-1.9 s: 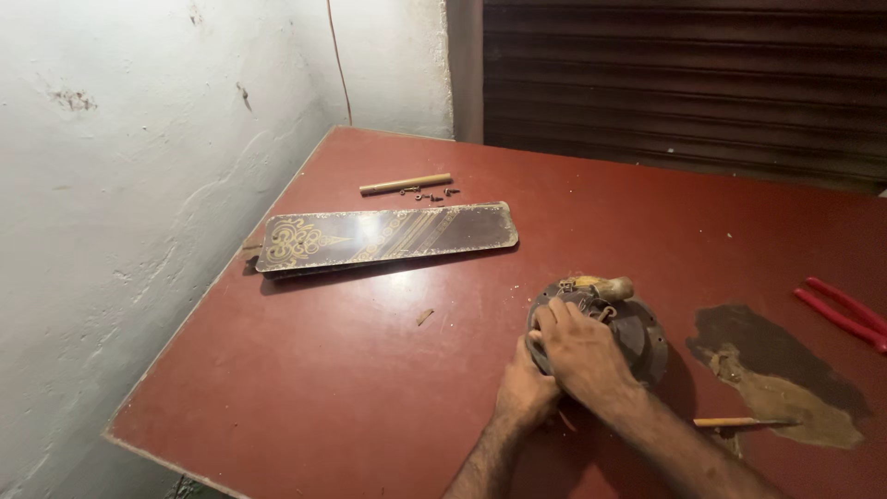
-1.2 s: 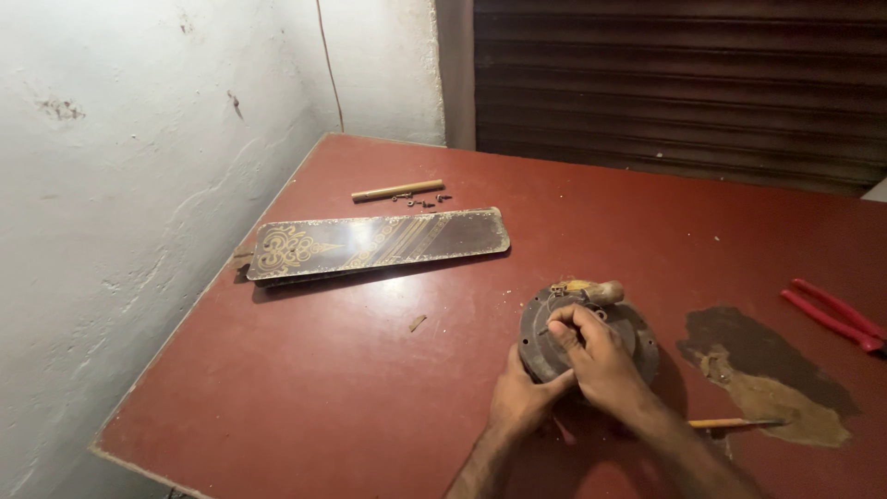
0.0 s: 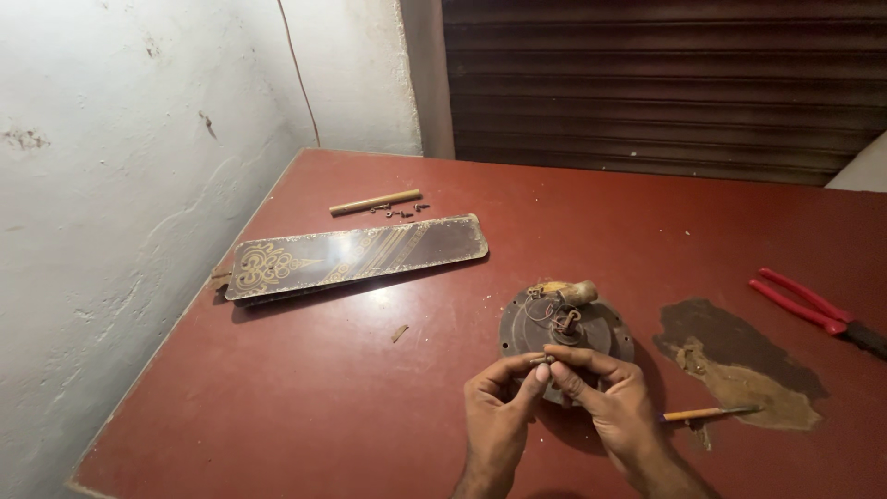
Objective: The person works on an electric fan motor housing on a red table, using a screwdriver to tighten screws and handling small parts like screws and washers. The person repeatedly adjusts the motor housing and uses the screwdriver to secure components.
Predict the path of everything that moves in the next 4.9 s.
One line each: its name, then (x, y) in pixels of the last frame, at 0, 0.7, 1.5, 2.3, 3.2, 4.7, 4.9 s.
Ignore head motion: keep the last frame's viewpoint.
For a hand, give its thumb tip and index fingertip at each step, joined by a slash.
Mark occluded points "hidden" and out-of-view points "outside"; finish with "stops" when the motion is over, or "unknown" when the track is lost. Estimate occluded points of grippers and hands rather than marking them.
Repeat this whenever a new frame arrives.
small dark screw: (543, 359) (540, 360) (554, 356) (558, 356) (563, 361) (549, 361) (540, 347)
left hand: (544, 368)/(546, 359) (544, 372)/(549, 366) (551, 371)/(558, 368) (555, 374)/(552, 353) (556, 372)/(566, 364) (540, 366)/(564, 353) (528, 351)/(543, 333)
right hand: (555, 372)/(547, 353) (556, 374)/(553, 355) (565, 365)/(559, 345) (575, 364)/(574, 357) (579, 359)/(571, 354) (557, 370)/(553, 348) (545, 346)/(542, 324)

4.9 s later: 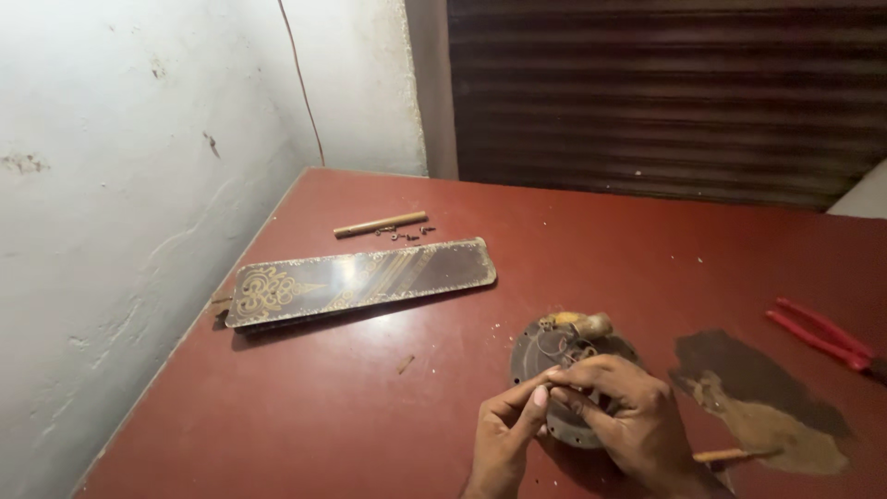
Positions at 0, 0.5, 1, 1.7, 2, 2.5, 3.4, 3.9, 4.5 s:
round dark fan motor housing: (577, 378) (577, 378) (577, 378) (577, 378) (577, 378) (577, 378) (577, 378) (571, 366) (557, 366)
small dark screw: (549, 383) (476, 277) (446, 216) (438, 218) (430, 206) (439, 224) stops
left hand: (541, 395)/(555, 374) (466, 295)/(469, 285) (407, 227)/(407, 226) (393, 215)/(386, 217) (384, 204)/(379, 206) (389, 207)/(372, 185) (537, 319)/(523, 290) (548, 320)/(538, 298) (531, 320)/(525, 299)
right hand: (561, 392)/(557, 369) (481, 275)/(485, 262) (445, 215)/(448, 209) (439, 212)/(441, 206) (434, 204)/(435, 196) (443, 213)/(446, 195) (621, 309)/(620, 291) (617, 322)/(620, 300) (607, 323)/(603, 304)

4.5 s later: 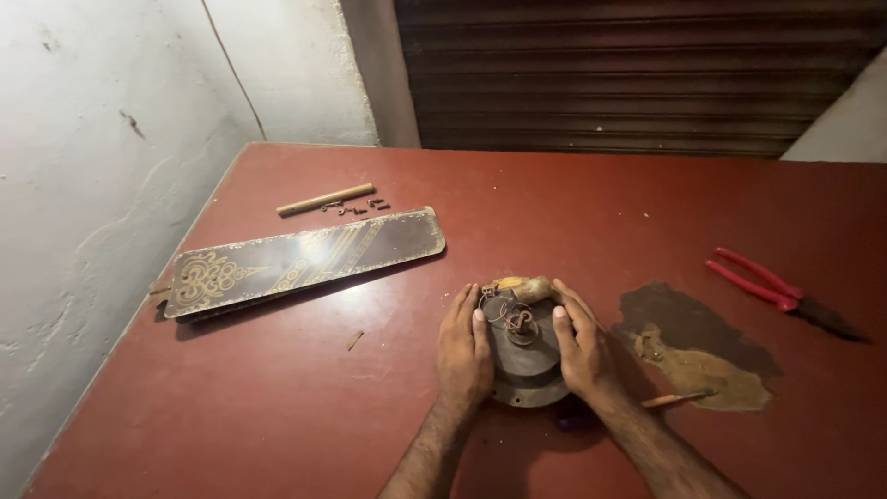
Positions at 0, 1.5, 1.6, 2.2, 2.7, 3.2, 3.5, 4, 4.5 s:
round dark fan motor housing: (523, 345) (506, 340) (505, 340) (508, 341) (517, 347) (512, 348) (514, 353) (508, 353) (502, 350)
beige cylindrical capacitor with wires: (532, 290) (531, 291) (530, 291) (529, 291) (527, 295) (516, 298) (517, 298) (509, 296) (494, 307)
left hand: (476, 312)/(472, 287) (439, 343)/(454, 316) (427, 348)/(454, 318) (421, 355)/(454, 325) (464, 360)/(453, 337) (462, 359)/(452, 338) (445, 314)/(448, 299) (451, 322)/(462, 312) (453, 346)/(451, 325)
right hand: (560, 307)/(557, 285) (554, 299)/(543, 280) (554, 300)/(543, 282) (555, 299)/(542, 279) (548, 298)/(532, 284) (560, 294)/(554, 271) (560, 333)/(591, 299) (554, 330)/(567, 298) (546, 322)/(545, 288)

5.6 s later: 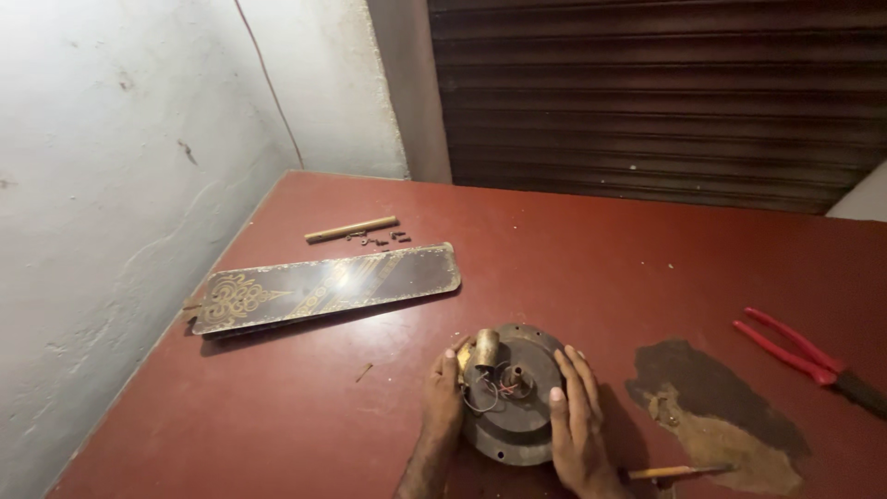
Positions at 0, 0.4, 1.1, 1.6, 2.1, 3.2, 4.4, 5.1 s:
beige cylindrical capacitor with wires: (486, 349) (482, 350) (476, 360) (475, 355) (473, 363) (476, 387) (509, 409) (579, 363)
left hand: (449, 349)/(470, 339) (443, 355)/(462, 344) (440, 376)/(455, 361) (451, 341)/(470, 330) (447, 350)/(462, 338) (446, 409)/(446, 375) (448, 412)/(444, 381) (446, 412)/(445, 382)
right hand: (562, 389)/(561, 355) (559, 383)/(555, 350) (555, 373)/(543, 341) (528, 404)/(561, 351) (527, 405)/(551, 344) (548, 360)/(545, 345) (498, 437)/(512, 388) (591, 363)/(587, 351)

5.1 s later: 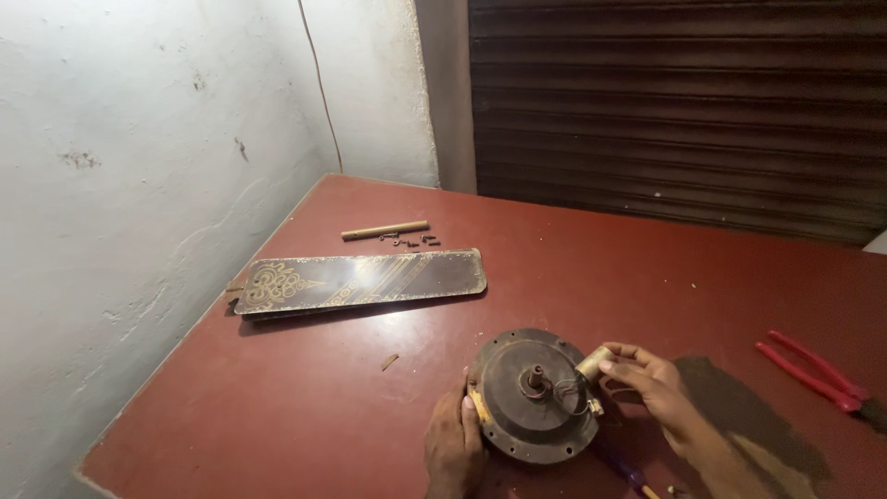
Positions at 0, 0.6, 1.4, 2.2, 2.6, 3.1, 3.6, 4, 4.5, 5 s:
purple-handled screwdriver with orange shaft: (642, 485) (642, 485) (619, 466) (658, 484) (593, 443) (486, 360) (440, 354) (437, 349) (432, 349) (445, 346)
left hand: (465, 399)/(464, 372) (466, 398)/(465, 371) (468, 401)/(467, 375) (514, 457)/(461, 374) (524, 474)/(461, 375) stops
right hand: (607, 366)/(603, 356) (609, 365)/(600, 363) (621, 470)/(634, 446) (673, 495)/(679, 471) (625, 410)/(622, 387) (548, 327)/(546, 310) (498, 329)/(512, 315) (491, 322)/(515, 311) (482, 319)/(504, 308) (480, 313)/(490, 278)

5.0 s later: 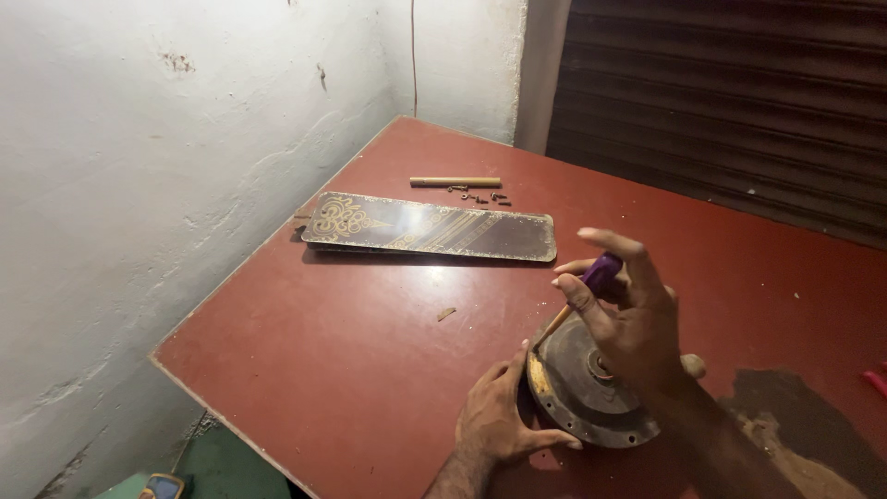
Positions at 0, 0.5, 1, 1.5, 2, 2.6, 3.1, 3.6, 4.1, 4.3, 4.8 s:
purple-handled screwdriver with orange shaft: (572, 304) (575, 300) (574, 300) (584, 299) (563, 302) (560, 290) (575, 290) (570, 296) (580, 300) stops
left hand: (577, 449)/(521, 341) (577, 431)/(523, 338) (535, 374)/(527, 355) (535, 373)/(533, 352) (535, 373)/(533, 351) (535, 372)/(531, 355) (539, 374)/(532, 357) (543, 379)/(534, 356) (560, 384)/(515, 371) (589, 388)/(526, 380) (602, 371)/(523, 367)
right hand: (569, 280)/(587, 245) (586, 257)/(589, 265) (630, 228)/(603, 274) (636, 229)/(619, 274) (595, 229)/(594, 276) (582, 225)/(575, 258) (609, 213)/(614, 259) (591, 224)/(607, 264) (616, 232)/(623, 273) (612, 232)/(619, 274) (629, 220)/(622, 270)

